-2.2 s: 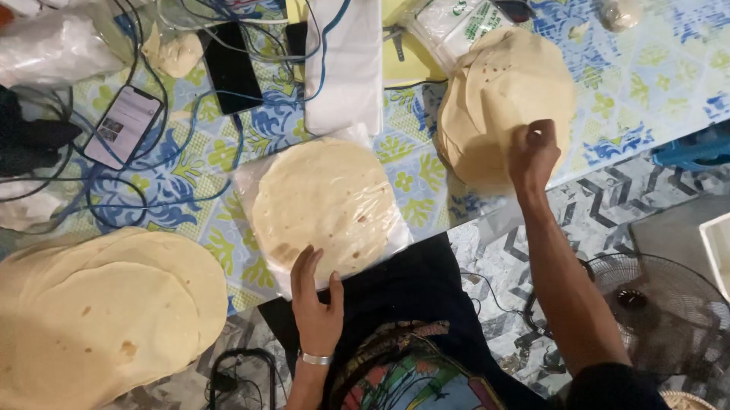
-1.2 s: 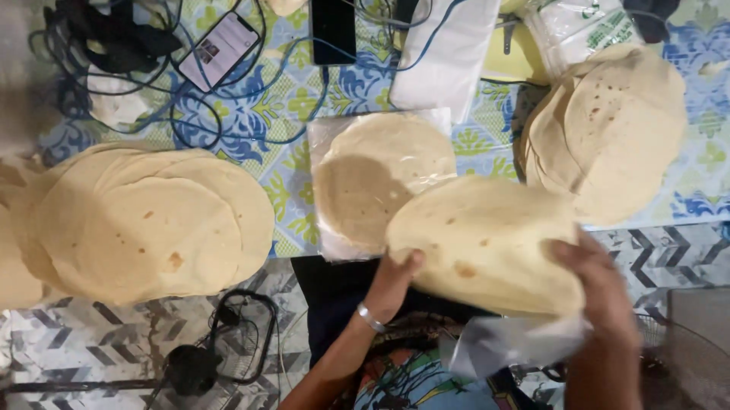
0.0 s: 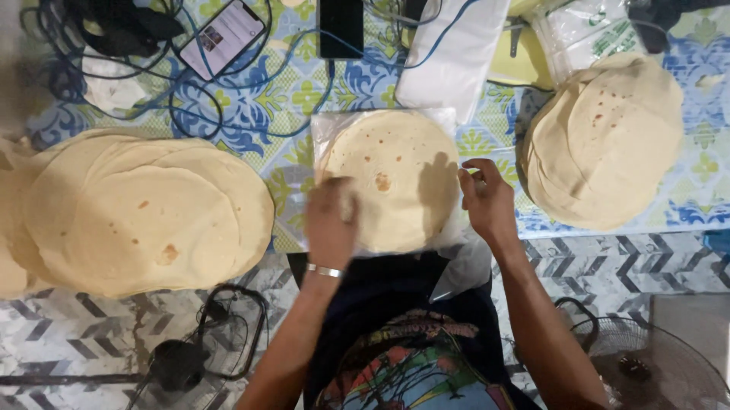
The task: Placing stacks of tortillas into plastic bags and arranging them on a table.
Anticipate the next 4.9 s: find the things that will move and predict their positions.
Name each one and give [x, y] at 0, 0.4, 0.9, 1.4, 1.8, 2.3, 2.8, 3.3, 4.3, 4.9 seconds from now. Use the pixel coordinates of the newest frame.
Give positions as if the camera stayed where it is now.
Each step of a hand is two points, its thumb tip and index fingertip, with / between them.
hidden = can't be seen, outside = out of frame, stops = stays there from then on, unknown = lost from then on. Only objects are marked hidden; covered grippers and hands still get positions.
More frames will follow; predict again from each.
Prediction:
tortilla with small dark speckles: [619, 134] [619, 134] [619, 134] [619, 134] [619, 134] [619, 134] [619, 134] [619, 134] [627, 139] [535, 187]
clear plastic sheet: [463, 269] [465, 275] [413, 251] [386, 221] [385, 206] [388, 188] [388, 185] [383, 184] [387, 177] [387, 177]
left hand: [355, 197]/[349, 181] [449, 261]/[430, 204] [404, 231]/[394, 224] [340, 178]/[347, 166] [327, 158]/[324, 137] [322, 135]/[319, 118] [325, 125]/[318, 107] [392, 194]/[379, 156] [372, 245]/[362, 221] [404, 256]/[408, 239]
right hand: [461, 172]/[466, 166] [500, 204]/[481, 202] [454, 210]/[451, 183] [437, 175]/[439, 153] [446, 148]/[448, 142] [443, 139]/[441, 139] [448, 124]/[446, 136] [403, 181]/[416, 138] [648, 129]/[647, 133] unknown

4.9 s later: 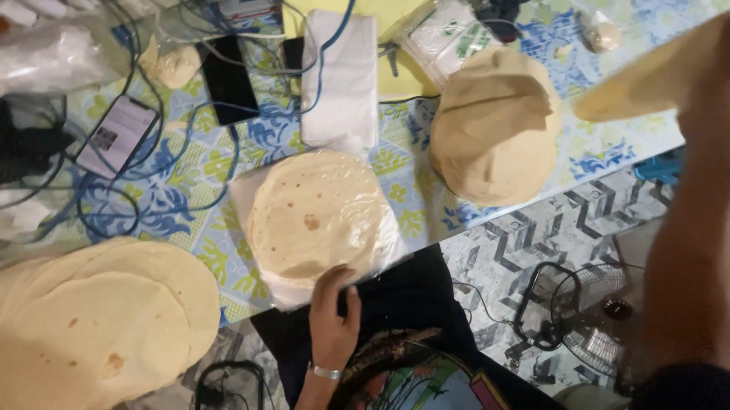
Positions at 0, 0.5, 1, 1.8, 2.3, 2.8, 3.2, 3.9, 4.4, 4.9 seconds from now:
tortilla with small dark speckles: [445, 185] [384, 250] [324, 225] [320, 226] [323, 217] stops
clear plastic sheet: hidden hidden hidden hidden hidden [336, 84] [362, 80] [411, 220] [340, 298] [333, 259]
clear plastic sheet: hidden hidden hidden hidden hidden hidden hidden [460, 206] [403, 264] [434, 249]
left hand: [353, 287]/[351, 270] [337, 280]/[338, 270] [282, 260]/[256, 243] [294, 283]/[252, 259] [325, 243]/[302, 214] [325, 241]/[300, 213] [326, 245]/[304, 218] [363, 226]/[356, 222] [302, 234]/[305, 227] [259, 228]/[256, 214]

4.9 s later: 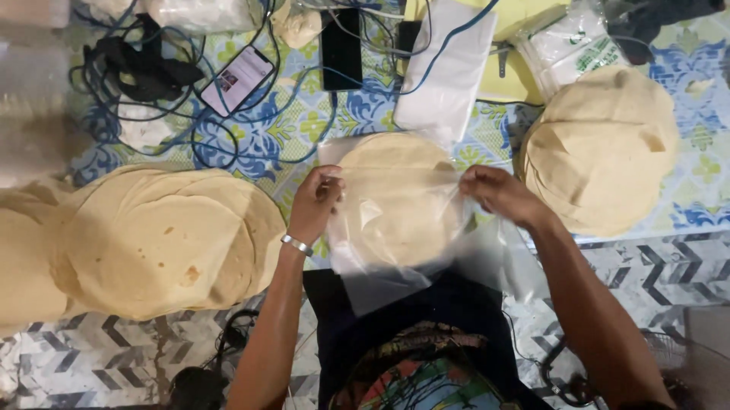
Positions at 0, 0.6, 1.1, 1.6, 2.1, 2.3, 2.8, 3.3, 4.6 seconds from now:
creased pale tortilla: [607, 148] [607, 148] [607, 148] [626, 151] [641, 161] [677, 212] [551, 285] [402, 255] [386, 196]
clear plastic sheet: [394, 237] [399, 204] [394, 202] [400, 193] [400, 193] [400, 193] [400, 193] [400, 193] hidden
clear plastic sheet: [502, 260] [495, 231] [546, 242] [576, 257] [657, 244] [693, 292] [616, 368] [509, 316] [477, 278]
left hand: [339, 186]/[339, 172] [328, 158]/[316, 145] [421, 226]/[418, 195] [449, 256]/[443, 203] [412, 270]/[403, 243] [425, 275]/[421, 255] [490, 291]/[498, 243] [352, 243]/[357, 234] [345, 212]/[327, 184]
right hand: [461, 189]/[465, 194] [448, 140]/[447, 146] [513, 182]/[520, 175] [568, 178]/[592, 162] [675, 144]/[673, 134] outside [654, 251]/[626, 246] [480, 206]/[461, 208] [428, 196]/[427, 162]

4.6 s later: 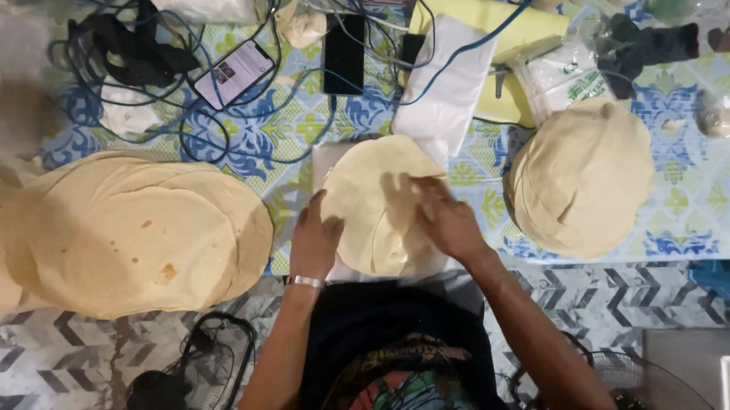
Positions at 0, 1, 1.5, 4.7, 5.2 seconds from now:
creased pale tortilla: [382, 205] [395, 192] stops
plain pale tortilla: [585, 174] [585, 174] [585, 174] [687, 168] [503, 260]
clear plastic sheet: [465, 290] [494, 316] [401, 258] hidden hidden
left hand: [338, 218]/[321, 189] [463, 316]/[461, 283] [356, 234]/[352, 234] unknown
right hand: [421, 207]/[423, 174] [485, 245]/[477, 237] [442, 203]/[436, 196] outside [587, 260]/[547, 254]

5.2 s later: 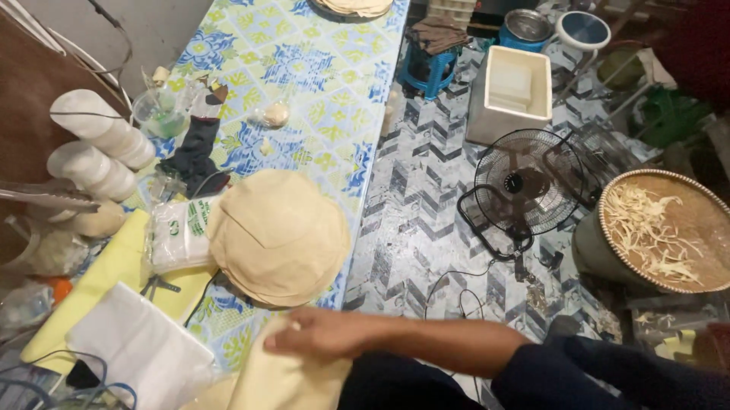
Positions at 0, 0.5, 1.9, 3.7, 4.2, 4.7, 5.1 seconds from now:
plain pale tortilla: [291, 370] outside outside stops
clear plastic sheet: hidden hidden [124, 370] hidden outside outside outside
clear plastic sheet: hidden hidden hidden hidden hidden [335, 341] outside
clear plastic sheet: hidden hidden hidden [195, 250] [158, 326] stops
right hand: [270, 342]/[276, 351] [313, 388]/[304, 397] [176, 373]/[180, 362] [137, 248]/[132, 241] [292, 396]/outside [319, 349]/[269, 324] outside

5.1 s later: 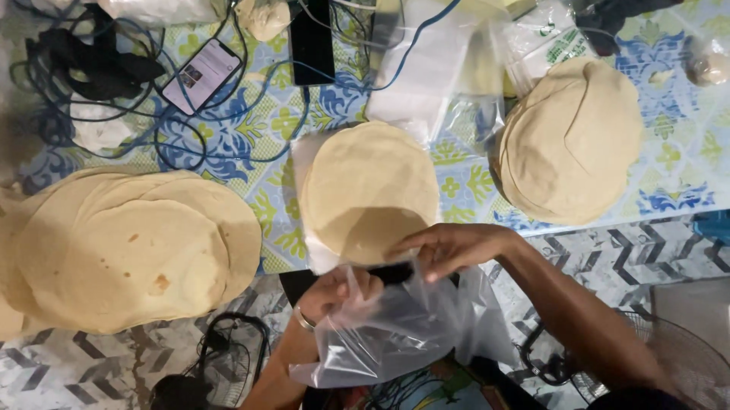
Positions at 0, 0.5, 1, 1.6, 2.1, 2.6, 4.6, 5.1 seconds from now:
thin pale tortilla: [576, 137] [576, 137] [576, 137] [576, 137] [582, 157] [586, 133] [421, 268] [375, 282]
clear plastic sheet: [376, 330] [378, 243] [369, 202] [386, 194] stops
clear plastic sheet: [485, 319] [466, 245] [455, 217] [516, 230] [565, 253] [572, 235] [520, 361] [495, 351]
left hand: [341, 286]/[356, 291] [321, 205]/[317, 195] [303, 169]/[288, 153] [297, 208]/[289, 194] [344, 248]/[344, 235] [348, 251]/[348, 239] unknown
right hand: [433, 278]/[399, 243] [435, 177]/[437, 183] [428, 138]/[429, 143] [506, 157]/[513, 158] [584, 149]/[595, 153] [621, 125]/[631, 127] [478, 305]/[469, 287] [437, 295]/[425, 284]

